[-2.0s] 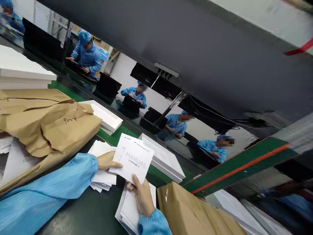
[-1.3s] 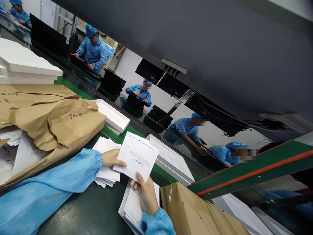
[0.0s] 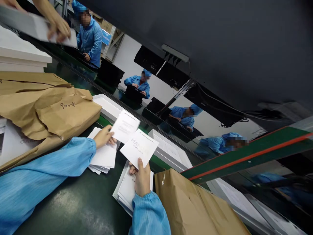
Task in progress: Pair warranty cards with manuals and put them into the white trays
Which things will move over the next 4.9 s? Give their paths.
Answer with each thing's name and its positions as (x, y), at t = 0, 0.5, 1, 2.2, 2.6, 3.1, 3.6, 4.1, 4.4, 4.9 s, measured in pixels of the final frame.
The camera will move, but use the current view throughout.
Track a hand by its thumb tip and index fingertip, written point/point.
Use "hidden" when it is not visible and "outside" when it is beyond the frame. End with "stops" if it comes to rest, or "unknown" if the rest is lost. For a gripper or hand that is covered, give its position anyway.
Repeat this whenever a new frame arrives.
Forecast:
white manual booklet: (139, 149) (139, 151) (137, 151) hidden (134, 126) (143, 131) stops
white warranty card: (125, 127) (120, 119) (115, 112) stops
white warranty card: (104, 153) (104, 153) (104, 153) (104, 153) (104, 153) (104, 153) (104, 153) (109, 152) (115, 161) (113, 124)

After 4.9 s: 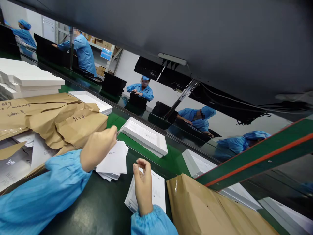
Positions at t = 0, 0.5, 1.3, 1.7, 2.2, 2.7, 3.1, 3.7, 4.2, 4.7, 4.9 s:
white warranty card: (119, 132) (137, 155) (122, 137) (123, 138) (123, 139) (122, 139) (128, 143) (127, 142) (126, 138) (125, 141) (125, 141)
white manual booklet: (153, 191) (153, 191) (153, 191) (150, 195) (147, 171) (144, 152) (140, 150) (140, 149) (143, 148) (140, 148) (137, 148)
left hand: (117, 137)/(116, 139) (125, 138)/(130, 145) (117, 139)/(119, 136) (118, 140)/(119, 137) unknown
right hand: (134, 164)/(136, 161) (142, 165)/(138, 159) (151, 210)/(161, 198) (166, 207)/(170, 205) unknown

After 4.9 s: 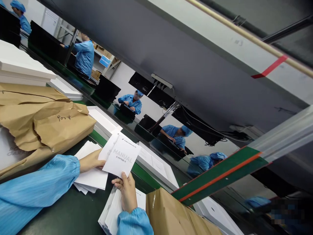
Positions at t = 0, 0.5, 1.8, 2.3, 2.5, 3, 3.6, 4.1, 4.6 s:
white warranty card: (110, 148) (109, 145) (109, 145) (109, 145) (109, 146) (113, 140) (113, 129) stops
white manual booklet: (121, 156) (121, 157) (119, 158) (119, 158) (119, 158) (134, 162) (129, 161) (129, 145) (127, 142)
left hand: (110, 163)/(114, 153) (109, 159)/(110, 147) (108, 157)/(110, 146) (108, 157)/(110, 146) (108, 157)/(110, 147) (108, 138)/(109, 136) (107, 118)/(106, 115) (99, 136)/(101, 137) (98, 136)/(100, 138)
right hand: (122, 169)/(122, 167) (124, 170)/(121, 168) (125, 170)/(120, 168) (125, 170)/(120, 169) (124, 170)/(120, 168) (134, 171)/(134, 169) (132, 169)/(130, 167) (131, 151)/(134, 150) (131, 146)/(132, 146)

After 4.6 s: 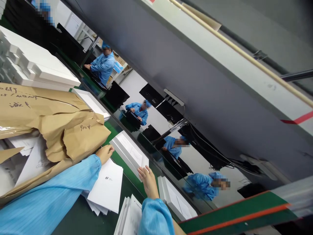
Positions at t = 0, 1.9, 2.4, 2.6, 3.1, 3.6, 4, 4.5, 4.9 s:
white warranty card: (107, 183) hidden (119, 158) (120, 160) (123, 163) (122, 165) (122, 167) (129, 167) (126, 157)
white manual booklet: hidden outside outside outside (160, 230) (136, 175) (137, 175) (143, 180) (139, 180)

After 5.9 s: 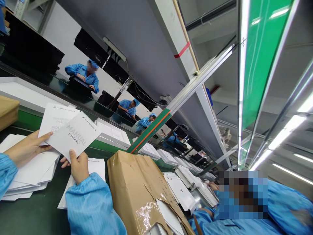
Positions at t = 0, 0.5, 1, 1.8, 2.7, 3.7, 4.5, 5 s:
white warranty card: (56, 122) (57, 123) (57, 123) (57, 122) (63, 118) (58, 106) stops
white manual booklet: (75, 136) (75, 137) (75, 138) (74, 138) (100, 138) (85, 137) (87, 119) (88, 118)
left hand: (56, 132)/(59, 126) (57, 133)/(59, 127) (57, 133)/(60, 127) (57, 131)/(60, 127) (50, 117)/(53, 118) (45, 98)/(45, 97) (47, 131)/(46, 130) unknown
right hand: (72, 148)/(63, 156) (73, 148)/(63, 153) (73, 149)/(64, 154) (73, 148)/(66, 152) (89, 144)/(91, 141) (79, 145)/(83, 144) (90, 121)/(92, 122) (87, 127)/(88, 126)

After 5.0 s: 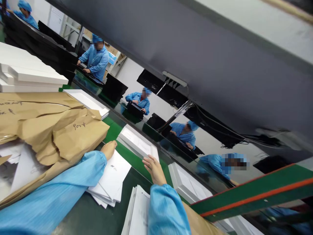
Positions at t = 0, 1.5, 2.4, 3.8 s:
white warranty card: (113, 175) (124, 170) (125, 169) (120, 171)
right hand: (148, 159)/(147, 157) (131, 176)/(130, 173) (128, 177)/(128, 172) (126, 170)/(126, 169)

